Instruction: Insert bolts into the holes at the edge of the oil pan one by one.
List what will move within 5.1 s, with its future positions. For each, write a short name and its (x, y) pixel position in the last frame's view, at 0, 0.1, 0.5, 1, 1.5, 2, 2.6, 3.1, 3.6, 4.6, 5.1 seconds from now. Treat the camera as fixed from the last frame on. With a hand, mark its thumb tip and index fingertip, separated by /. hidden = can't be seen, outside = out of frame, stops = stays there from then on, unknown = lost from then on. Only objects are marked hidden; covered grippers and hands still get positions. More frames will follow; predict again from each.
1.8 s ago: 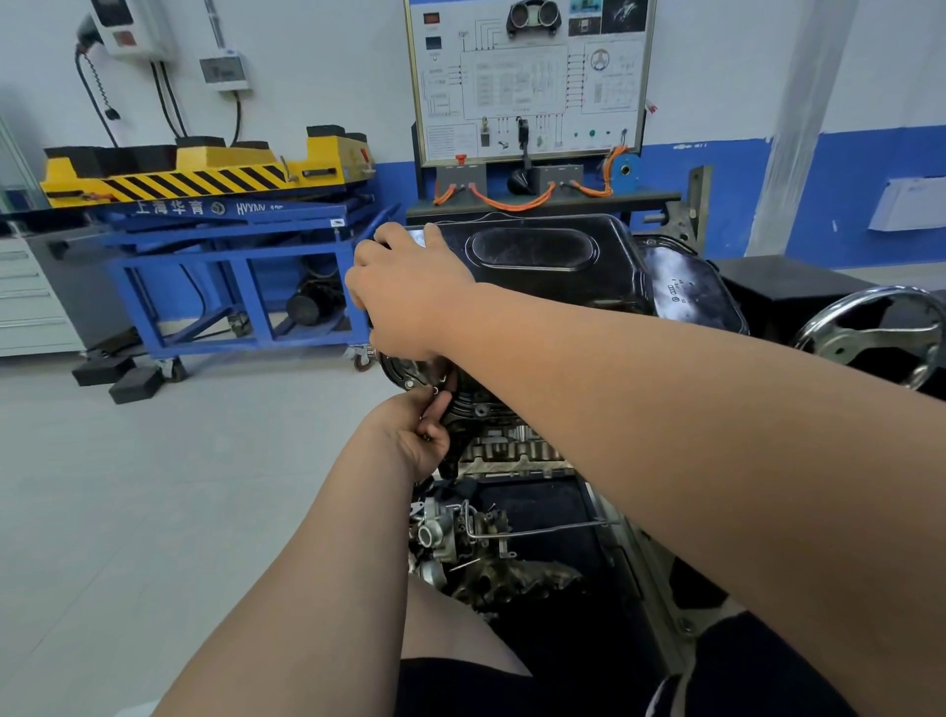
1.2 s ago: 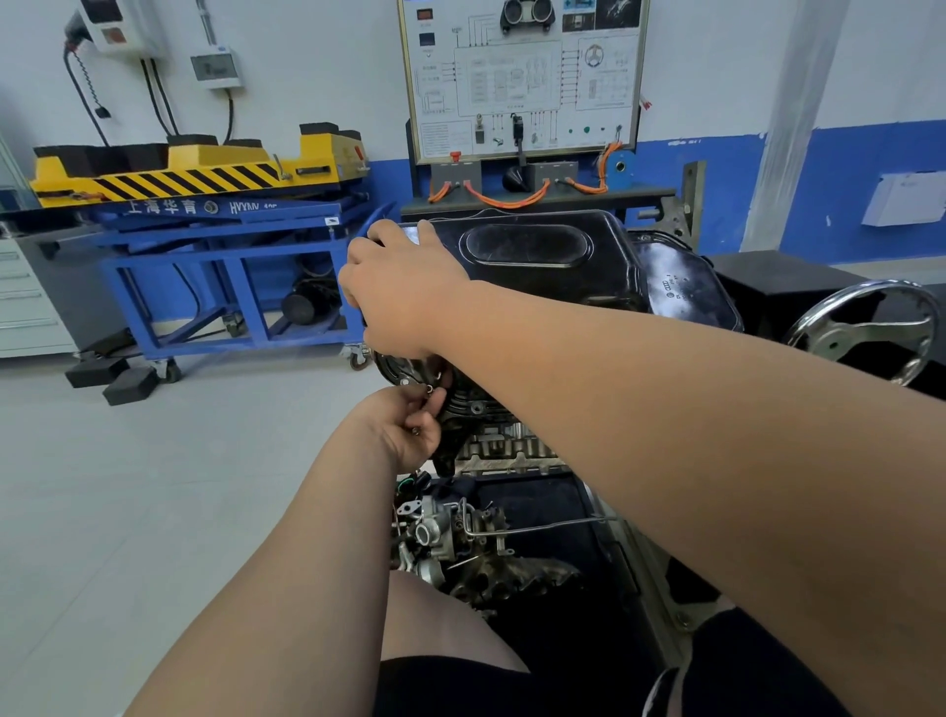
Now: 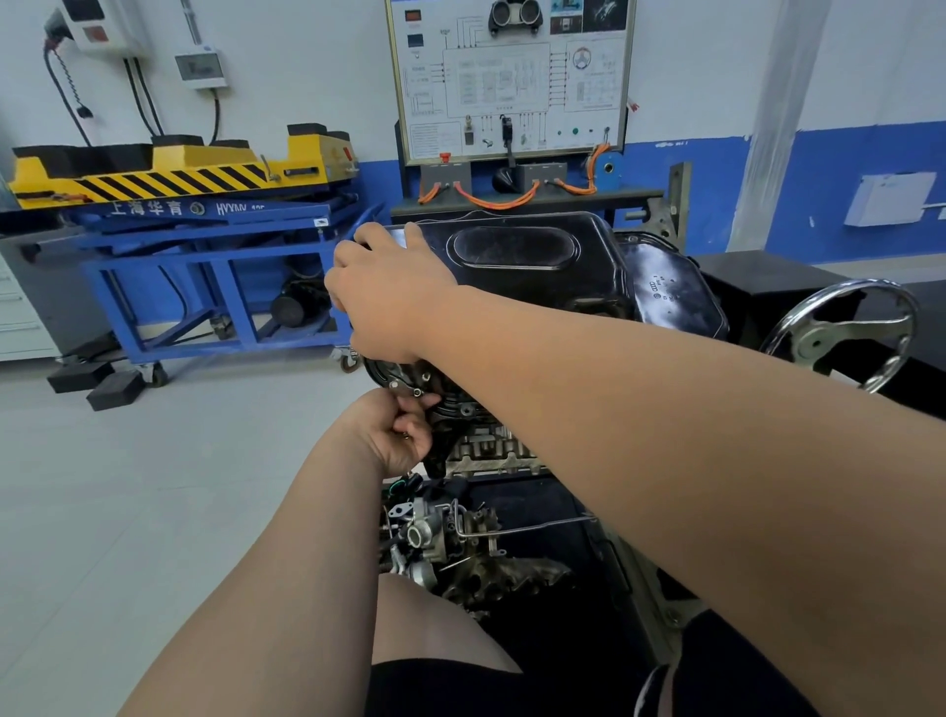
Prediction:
silver socket-head bolt: hidden hidden hidden hidden hidden hidden hidden hidden (711, 469) (671, 393) (663, 380)
left hand: (419, 396)/(429, 396) (422, 389)/(423, 391) (420, 398)/(420, 392) (420, 388)/(420, 391) (424, 391)/(422, 397) (412, 410)/(425, 398) (412, 413)/(416, 408) (542, 480)/(563, 458) (694, 464)/(709, 435) (578, 399)/(599, 411) (574, 385)/(604, 402)
right hand: (359, 310)/(340, 295) (359, 310)/(340, 295) (358, 312)/(340, 295) (358, 314)/(342, 297) (357, 320)/(338, 298) (357, 319)/(339, 296) (343, 319)/(337, 299) (594, 446)/(588, 437) (706, 476)/(696, 466) (678, 391)/(668, 378) (672, 376)/(664, 361)

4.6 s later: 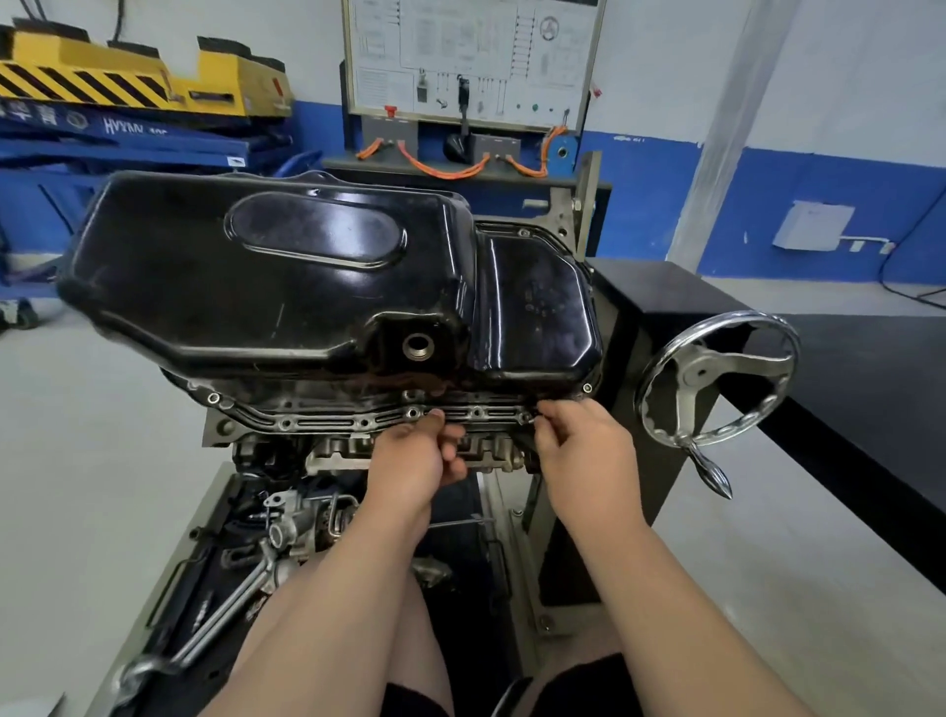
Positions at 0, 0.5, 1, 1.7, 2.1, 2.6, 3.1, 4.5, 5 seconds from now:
silver socket-head bolt: (535, 418) (528, 402) (525, 395) (523, 399) (528, 396) (525, 405) (524, 409) (534, 414) (534, 413)
right hand: (541, 417)/(535, 400) (537, 400)/(533, 380) (528, 380)/(545, 418) (536, 394)/(523, 415) (528, 391)/(531, 405) (531, 392)/(529, 413) (532, 400)/(526, 420) (528, 411)/(537, 428) (525, 405)/(538, 425)

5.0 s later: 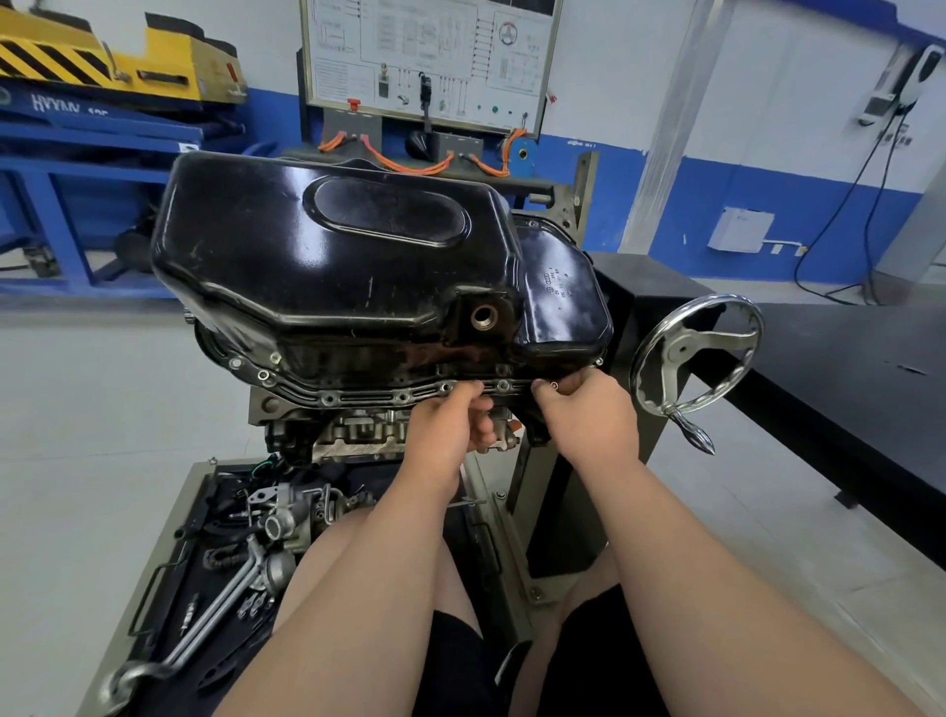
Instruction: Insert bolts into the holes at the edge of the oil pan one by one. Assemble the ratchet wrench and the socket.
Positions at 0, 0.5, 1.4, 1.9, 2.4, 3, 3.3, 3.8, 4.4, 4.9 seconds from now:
silver socket-head bolt: (599, 361) (597, 361) (595, 362) (596, 357) (612, 340) (782, 427) outside outside hidden hidden
left hand: (477, 384)/(492, 405) (472, 385)/(490, 404) (471, 389)/(488, 409) (470, 383)/(485, 400) (463, 376)/(486, 394) (630, 422)/(643, 433) outside outside outside outside
right hand: (544, 378)/(556, 396) (598, 363)/(589, 353) (588, 358)/(601, 367) (582, 359)/(592, 360) (613, 345)/(611, 334) (787, 420)/(777, 400) outside outside outside outside

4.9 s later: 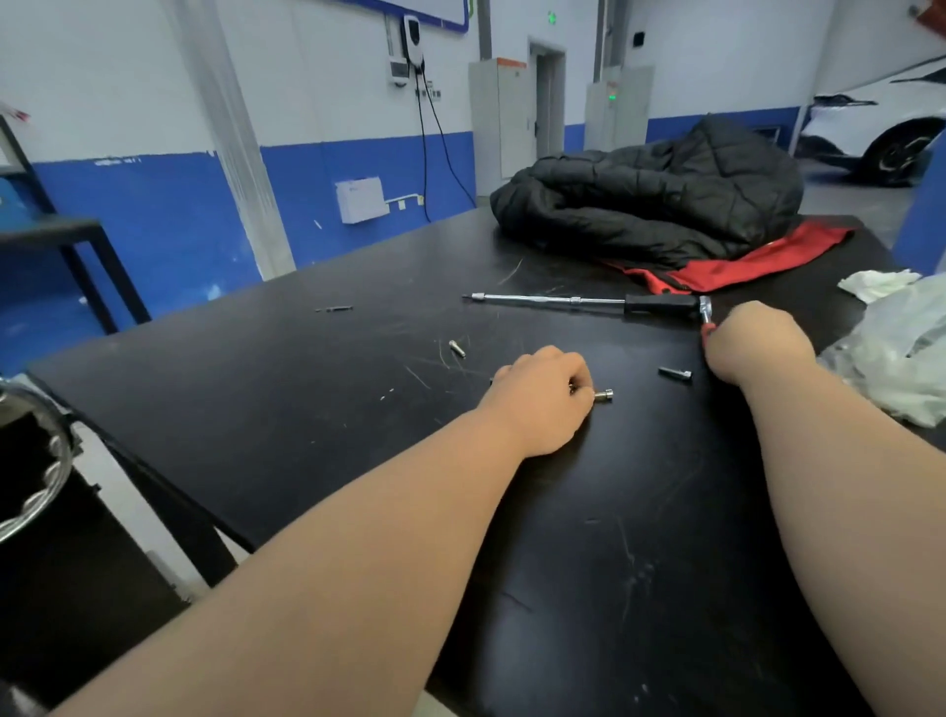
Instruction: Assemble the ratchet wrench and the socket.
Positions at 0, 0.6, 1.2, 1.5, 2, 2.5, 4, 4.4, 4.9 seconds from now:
handful of silver bolts: (579, 390) hidden hidden hidden hidden (371, 380) (421, 408) (457, 420) (406, 462)
silver socket-head bolt: hidden hidden hidden hidden (675, 375) (675, 375) (618, 418) (482, 380) (450, 335)
left hand: (586, 384)/(588, 393) (524, 350)/(490, 316) (538, 354)/(517, 332) (536, 358)/(517, 360) (528, 375)/(504, 372) (350, 336)/(357, 359) (383, 378)/(413, 359) (451, 366)/(457, 380) (392, 362)/(404, 393)
right hand: (720, 334)/(741, 336) (625, 318)/(606, 305) (585, 337)/(582, 329) (591, 355)/(586, 352) (580, 369)/(570, 373) (512, 356)/(511, 357) (587, 401)/(631, 414) (493, 388)/(512, 401) (475, 345)/(429, 355)

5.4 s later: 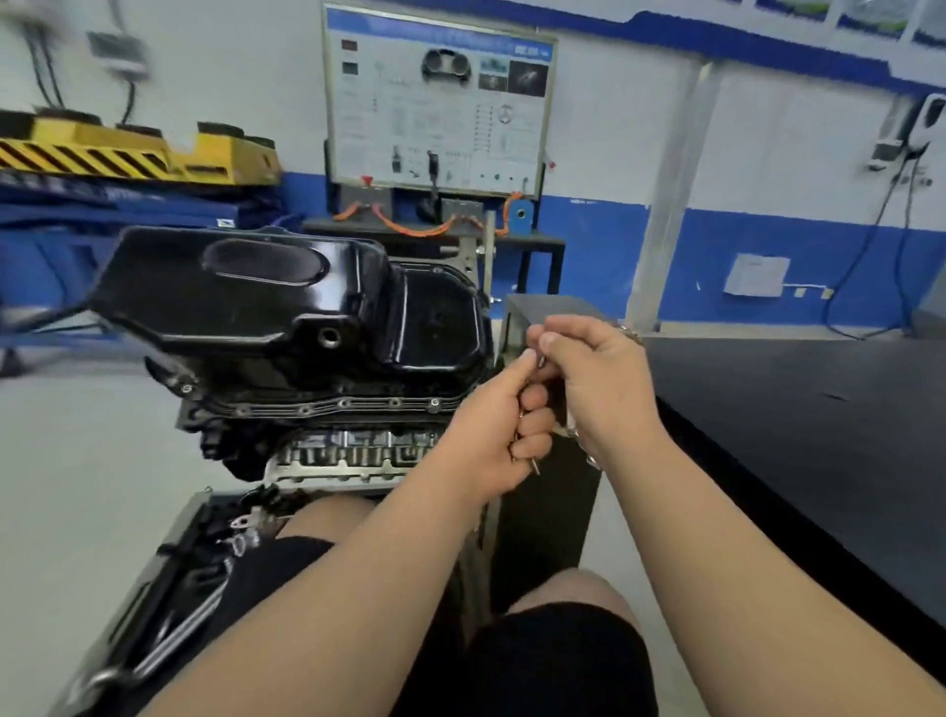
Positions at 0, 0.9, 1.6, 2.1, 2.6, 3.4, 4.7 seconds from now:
handful of silver bolts: (525, 444) (437, 484) (441, 506) (621, 467) (895, 479) (709, 504) (904, 554)
silver socket-head bolt: (541, 359) (478, 376) (467, 383) (661, 383) outside (774, 414) (932, 455)
chrome extension bar with socket: outside outside outside outside outside (800, 394) outside
left hand: (537, 349)/(554, 371) (454, 420)/(462, 422) (466, 437)/(476, 444) (657, 388)/(665, 407) outside/(941, 499) (745, 417)/(752, 441) (904, 457)/(920, 482)
right hand: (543, 337)/(538, 323) (488, 383)/(482, 381) (479, 387)/(474, 395) (663, 382)/(657, 398) outside outside outside

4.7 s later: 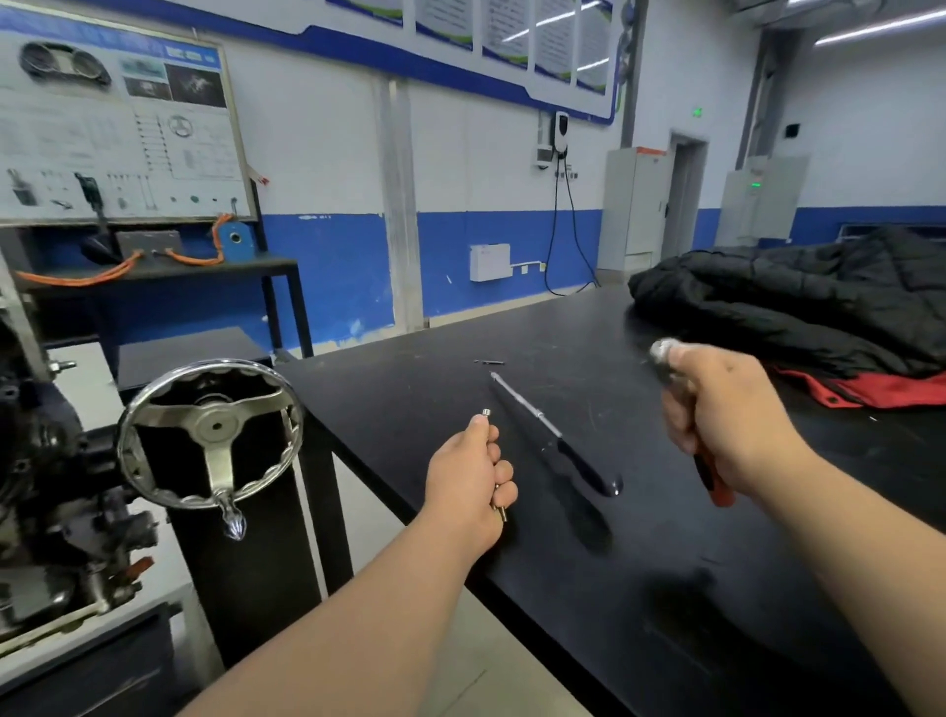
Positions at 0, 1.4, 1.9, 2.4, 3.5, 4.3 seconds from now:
handful of silver bolts: (500, 509) hidden hidden (487, 525) hidden (512, 609)
silver socket-head bolt: (485, 414) hidden hidden (524, 443) hidden hidden
red-handled ratchet wrench: (695, 429) hidden hidden (730, 610) (752, 569) (593, 540)
chrome extension bar with socket: (513, 393) hidden hidden (484, 436) (562, 381) (538, 448)
black-handled socket driver: (584, 467) hidden hidden (630, 513) outside outside

